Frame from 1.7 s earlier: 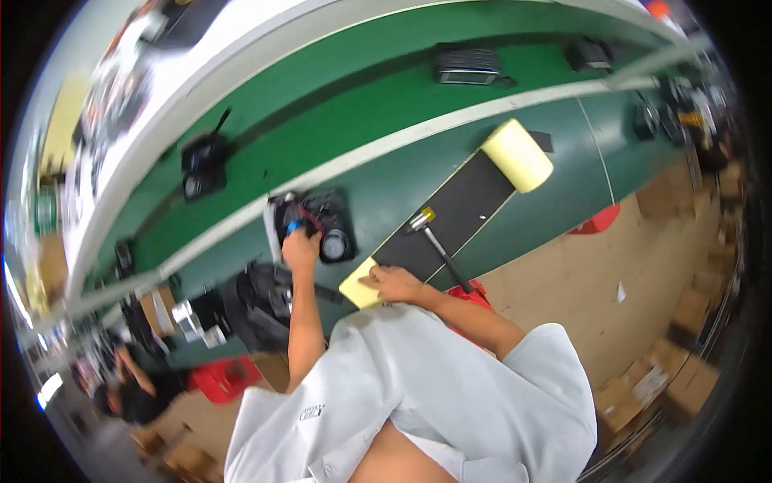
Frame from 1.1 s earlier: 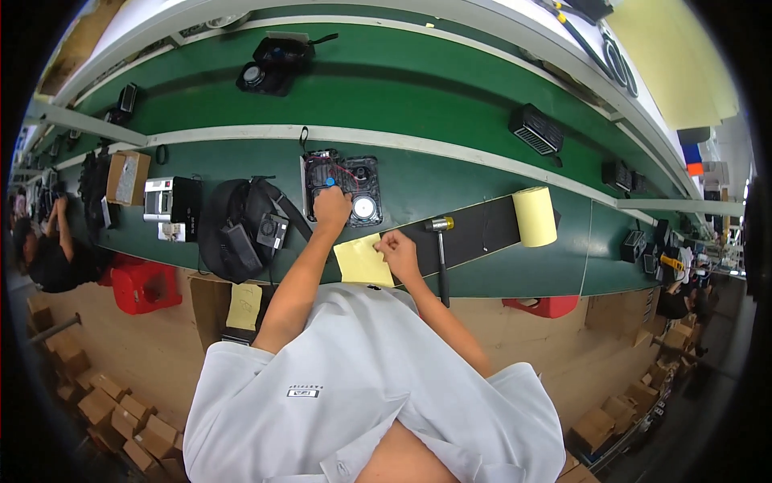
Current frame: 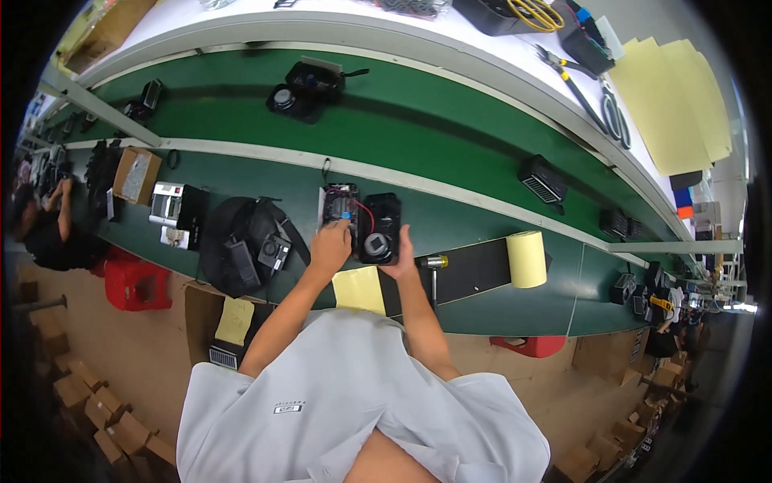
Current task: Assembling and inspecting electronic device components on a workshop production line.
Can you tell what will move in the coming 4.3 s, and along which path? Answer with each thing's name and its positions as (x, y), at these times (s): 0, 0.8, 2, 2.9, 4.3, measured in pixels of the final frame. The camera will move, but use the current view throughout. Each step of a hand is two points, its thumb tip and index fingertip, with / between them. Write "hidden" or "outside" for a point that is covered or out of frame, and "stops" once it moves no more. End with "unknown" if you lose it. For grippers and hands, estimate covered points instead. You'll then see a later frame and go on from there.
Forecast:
left hand: (349, 236)/(344, 224) (354, 220)/(365, 200) (361, 186)/(357, 184) (346, 213)/(334, 190) (348, 212)/(333, 193)
right hand: (406, 222)/(375, 221) (399, 208)/(382, 208) (385, 200)/(391, 198) (352, 216)/(382, 189) (349, 218)/(379, 188)

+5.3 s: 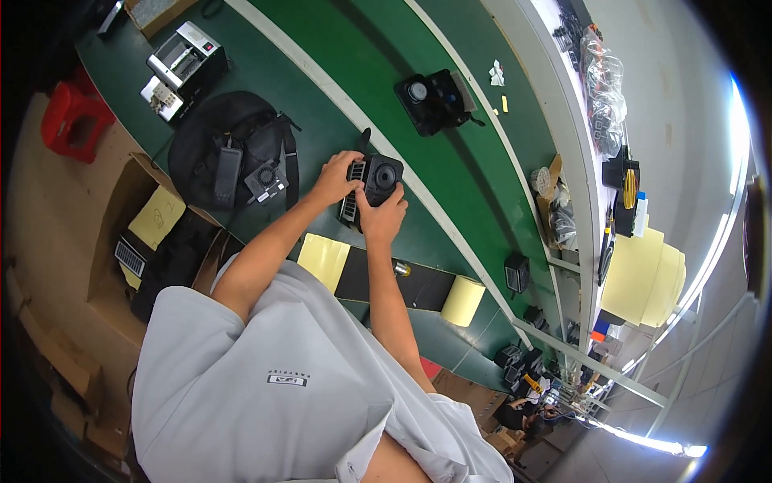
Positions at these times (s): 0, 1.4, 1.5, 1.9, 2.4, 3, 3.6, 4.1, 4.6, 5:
black portable speaker with two-part casing: (372, 187) (367, 203) (363, 209) (362, 199) (350, 203) (334, 202) (370, 183) (367, 208) (359, 201) (360, 206)
small mallet with yellow tip and black handle: (402, 270) (402, 270) (402, 270) (402, 270) (402, 270) (402, 270) (402, 270) (402, 270) (402, 270) (382, 282)
left hand: (359, 184)/(361, 154) (362, 163)/(347, 164) (364, 164)/(351, 166) (364, 156)/(353, 161) (347, 158)/(333, 165) (331, 151)/(319, 154) (349, 154)/(352, 143) (362, 199)/(374, 175) (347, 235)/(389, 202) (356, 236)/(380, 186)
right hand: (359, 192)/(401, 185) (395, 204)/(390, 208) (397, 207)/(391, 212) (398, 196)/(395, 201) (385, 200)/(378, 204) (354, 224)/(364, 216) (377, 222)/(391, 209) (359, 249)/(375, 229) (368, 242)/(384, 225) (375, 276)/(385, 281)

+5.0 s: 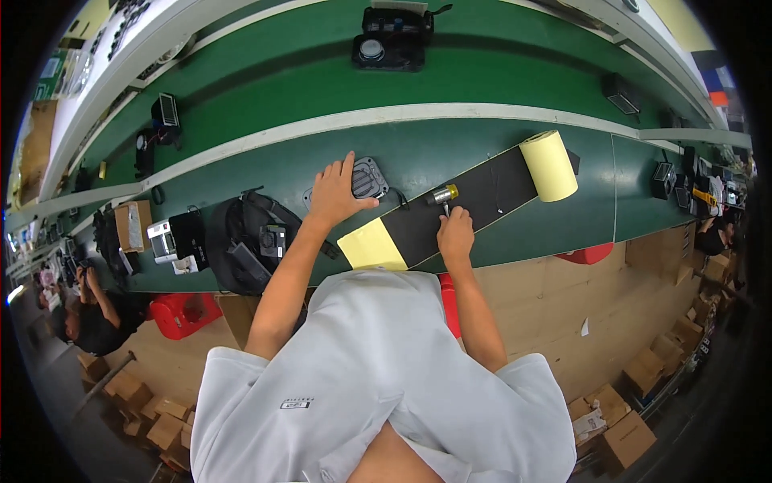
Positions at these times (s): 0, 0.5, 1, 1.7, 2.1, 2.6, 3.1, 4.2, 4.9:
black portable speaker with two-part casing: (352, 185) (345, 187) (346, 188) (350, 188) (355, 186) (369, 181) (359, 196) (369, 188) (346, 188)
small mallet with yellow tip and black handle: (449, 217) (407, 195) (418, 203) (458, 202) stops
left hand: (375, 207)/(350, 153) (378, 202)/(352, 160) (380, 204)/(357, 158) (374, 206)/(371, 168) (369, 207)/(370, 172) (368, 205)/(361, 167) (367, 182)/(364, 150) (382, 198)/(379, 165) (378, 204)/(359, 157)
right hand: (442, 216)/(454, 213) (404, 192)/(405, 191) (413, 197)/(417, 200) (451, 199)/(461, 196) (425, 204)/(438, 188) (403, 196)/(409, 186) (391, 196)/(395, 195) (389, 174)/(394, 166) (388, 177)/(391, 172)

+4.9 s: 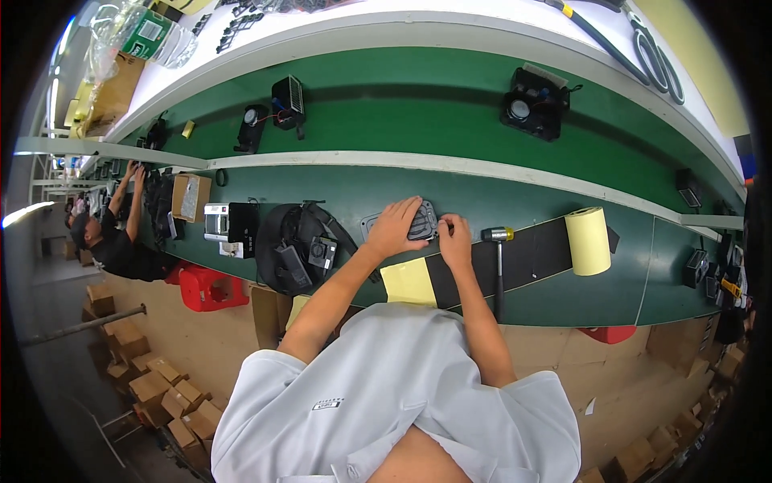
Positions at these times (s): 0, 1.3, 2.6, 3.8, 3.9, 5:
black portable speaker with two-part casing: (401, 223) (444, 128) (508, 98) stops
black portable speaker with two-part casing: (536, 103) (536, 103) (536, 103) (400, 226) (398, 227) (439, 224)
left hand: (426, 244)/(419, 198) (400, 183)/(381, 153) (536, 115)/(539, 105) (407, 228)/(393, 223) (403, 229)/(389, 225) (411, 212)/(423, 197)
right hand: (440, 222)/(444, 218) (421, 142)/(453, 127) (529, 229)/(523, 243) (501, 246)/(495, 240) (481, 246)/(478, 227) (459, 218)/(444, 216)

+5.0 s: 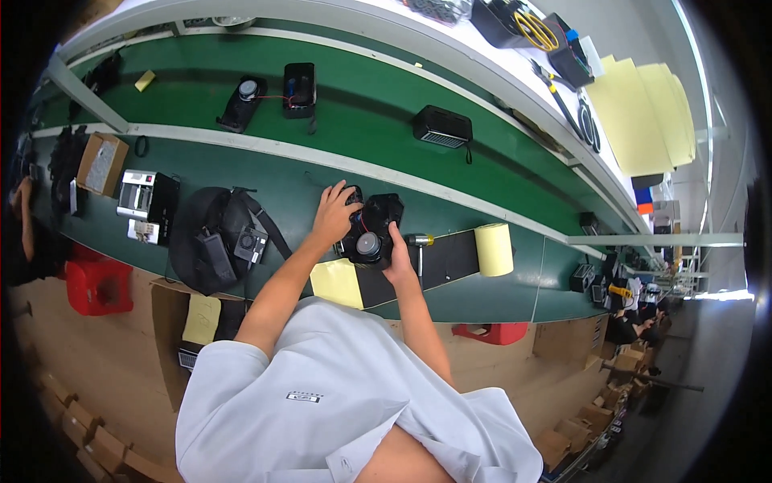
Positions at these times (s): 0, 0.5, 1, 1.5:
black portable speaker with two-part casing: (368, 227) (373, 213) stops
left hand: (344, 213)/(359, 199) (351, 282)/(347, 276) (346, 265)/(335, 252) (349, 272)/(350, 268)
right hand: (392, 222)/(374, 220) (411, 195)/(389, 198) (409, 192)/(409, 199) (356, 264)/(368, 267)

